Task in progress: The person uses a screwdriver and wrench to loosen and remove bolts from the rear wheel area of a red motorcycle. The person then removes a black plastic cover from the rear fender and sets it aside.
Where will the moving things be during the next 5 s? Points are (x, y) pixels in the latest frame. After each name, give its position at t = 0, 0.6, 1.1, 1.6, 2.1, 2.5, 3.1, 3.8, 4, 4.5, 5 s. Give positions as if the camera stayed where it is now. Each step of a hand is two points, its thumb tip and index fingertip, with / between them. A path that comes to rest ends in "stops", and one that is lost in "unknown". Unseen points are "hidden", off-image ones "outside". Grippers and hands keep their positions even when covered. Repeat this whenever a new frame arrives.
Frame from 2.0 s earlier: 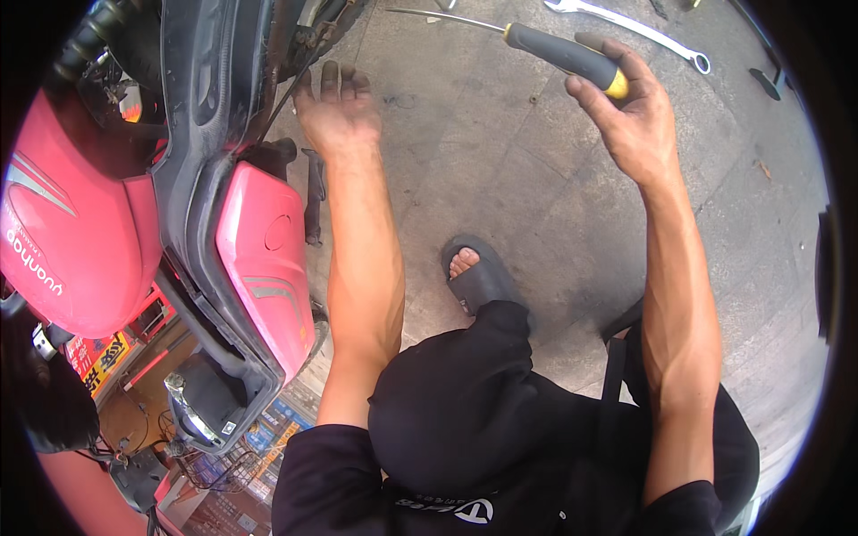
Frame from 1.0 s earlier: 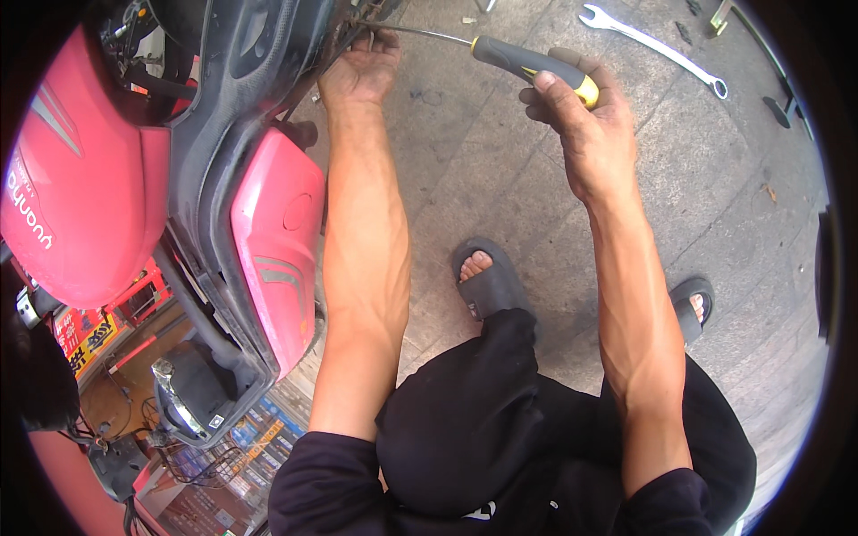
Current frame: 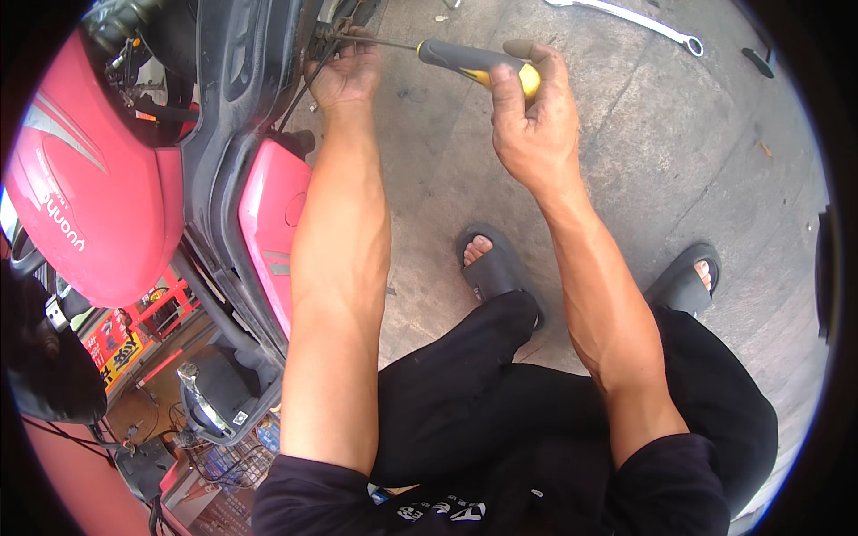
right hand: (497, 69)/(517, 49) (490, 61)/(508, 41) (497, 57)/(509, 44) (485, 53)/(500, 41) (488, 62)/(516, 43) (504, 52)/(511, 35) (484, 68)/(510, 45) (487, 77)/(506, 49) (478, 78)/(504, 56) (472, 69)/(496, 46) (471, 74)/(497, 45)

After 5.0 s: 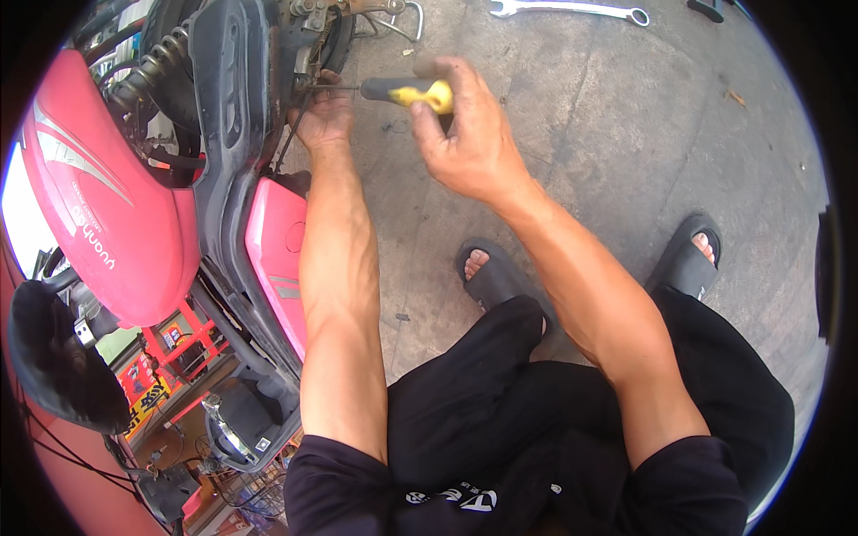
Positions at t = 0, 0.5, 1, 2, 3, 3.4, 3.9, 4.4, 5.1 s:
grey and yellow screwdriver: (377, 88) (372, 92) (358, 107) (369, 109) (507, 94) (435, 16) stops
left hand: (284, 86)/(293, 73) (286, 87)/(295, 76) (283, 85)/(296, 74) (303, 70)/(312, 57) (296, 93)/(304, 79) (291, 111)/(308, 88) stops
right hand: (420, 97)/(442, 66) (427, 92)/(450, 78) (435, 83)/(458, 75) (469, 71)/(487, 70) (544, 106)/(550, 81) (305, 31)/(333, 14) (306, 37)/(325, 18) stops

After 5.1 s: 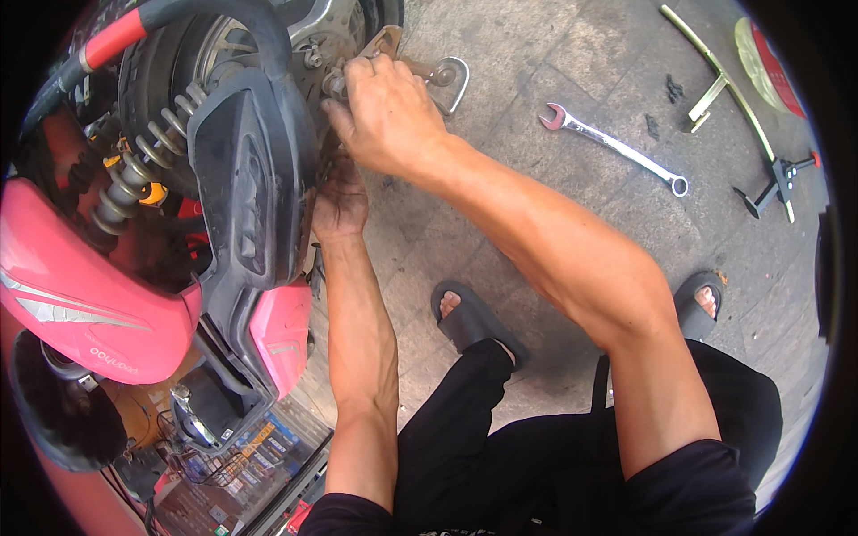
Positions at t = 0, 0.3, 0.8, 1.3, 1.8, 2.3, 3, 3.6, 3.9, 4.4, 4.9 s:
left hand: (299, 162)/(313, 140) (297, 163)/(311, 142) (296, 161)/(311, 137) (364, 134)/(379, 118) (197, 124)/(145, 93) outside outside outside outside outside outside
right hand: (331, 105)/(360, 77) (329, 104)/(355, 87) (333, 103)/(358, 80) (340, 100)/(364, 66) (339, 108)/(364, 74) (336, 109)/(357, 79) (332, 104)/(367, 98) (337, 107)/(369, 114) (340, 102)/(374, 87) (332, 105)/(364, 100) (333, 85)/(353, 110)

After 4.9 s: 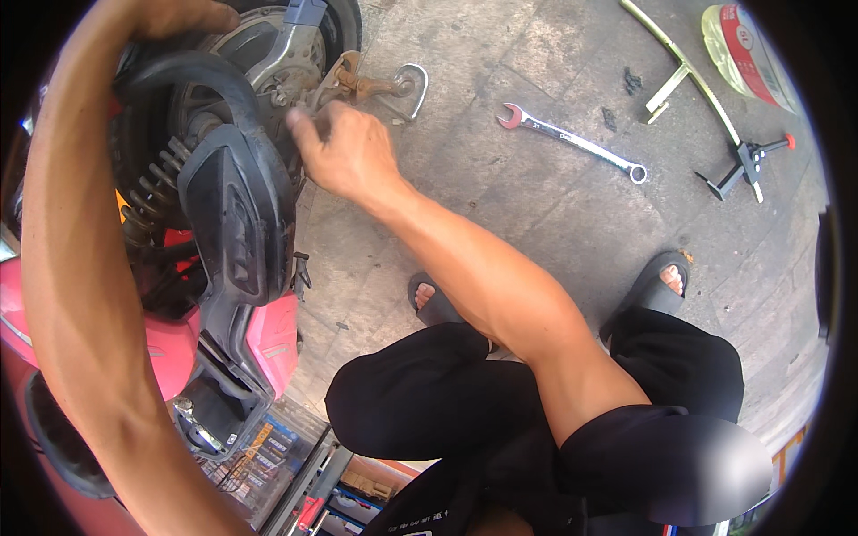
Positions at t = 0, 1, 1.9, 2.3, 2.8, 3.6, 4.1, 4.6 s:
left hand: (232, 27)/outside (231, 21)/outside (232, 18)/outside (232, 17)/outside (234, 18)/outside (237, 14)/outside (237, 6)/outside unknown
right hand: (298, 110)/(318, 129) (294, 115)/(324, 116) (302, 113)/(321, 130) (301, 108)/(330, 130) (301, 113)/(325, 134) (295, 120)/(322, 116) (309, 102)/(296, 135) (595, 146)/(594, 131)

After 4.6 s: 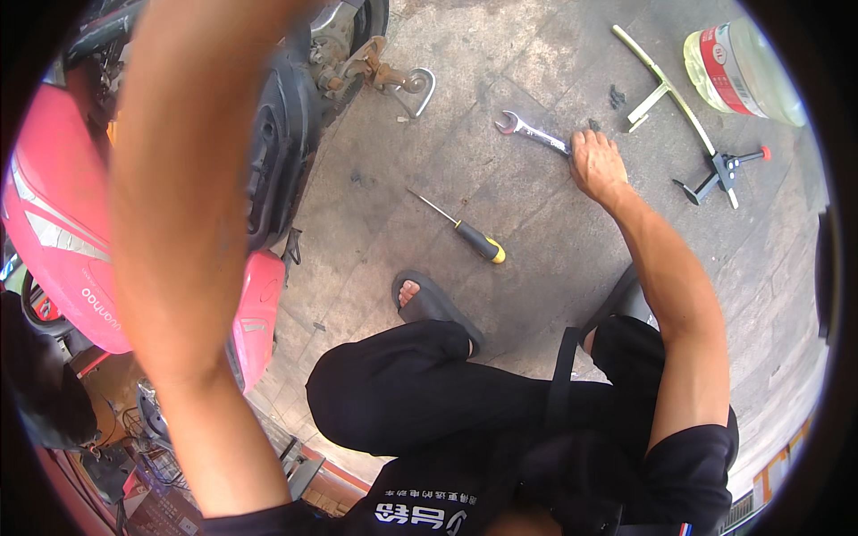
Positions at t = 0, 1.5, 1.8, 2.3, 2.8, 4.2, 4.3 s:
silver combination wrench: (556, 143) hidden (400, 36) (407, 70) (375, 120) (400, 37) (394, 38)
left hand: outside (314, 96)/(339, 90) (320, 93)/(337, 89) (326, 101)/(332, 94) (342, 208)/(347, 194) (307, 187)/(278, 168) (302, 188)/(276, 169)
right hand: (581, 157)/(581, 144) outside (447, 25)/(438, 22) (431, 76)/(425, 69) (378, 123)/(390, 143) (421, 32)/(451, 20) (417, 36)/(447, 22)

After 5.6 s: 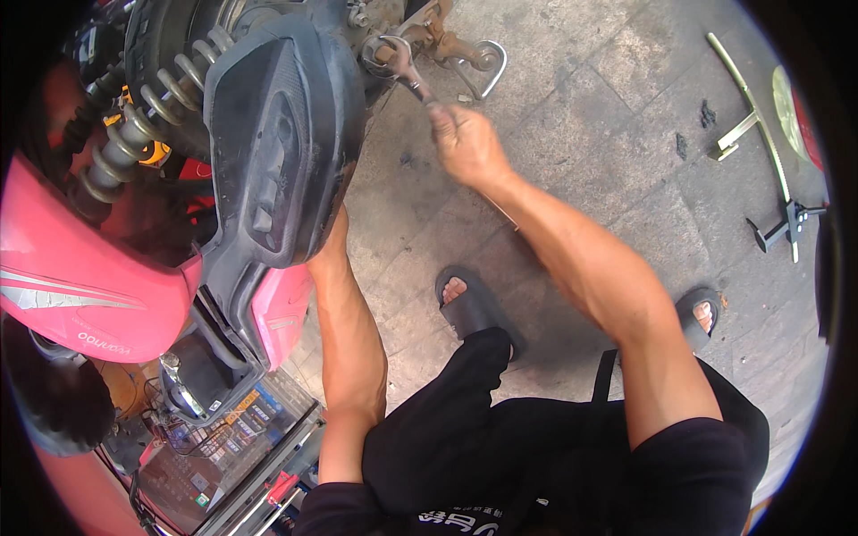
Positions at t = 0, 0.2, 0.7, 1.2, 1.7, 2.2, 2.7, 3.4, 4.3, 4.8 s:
silver combination wrench: (433, 107) (373, 141) (359, 156) (479, 144) outside (488, 32) (486, 39) (391, 132) (491, 90) (458, 53)
left hand: (311, 166)/(306, 160) (303, 172)/(298, 161) (314, 188)/(314, 178) (316, 163)/(308, 155) (314, 149)/(299, 141) (303, 153)/(289, 143) (302, 152)/(289, 141) (296, 165)/(291, 153) (437, 288)/(441, 227) (417, 42)/(438, 44)
right hand: (423, 107)/(438, 134) (375, 135)/(351, 196) (362, 140)/(328, 186) (476, 144)/(500, 173) (494, 11)/(535, 2) (481, 38)/(514, 33) (484, 50)/(510, 44) (385, 127)/(383, 177) (493, 95)/(520, 108) (460, 52)/(477, 52)

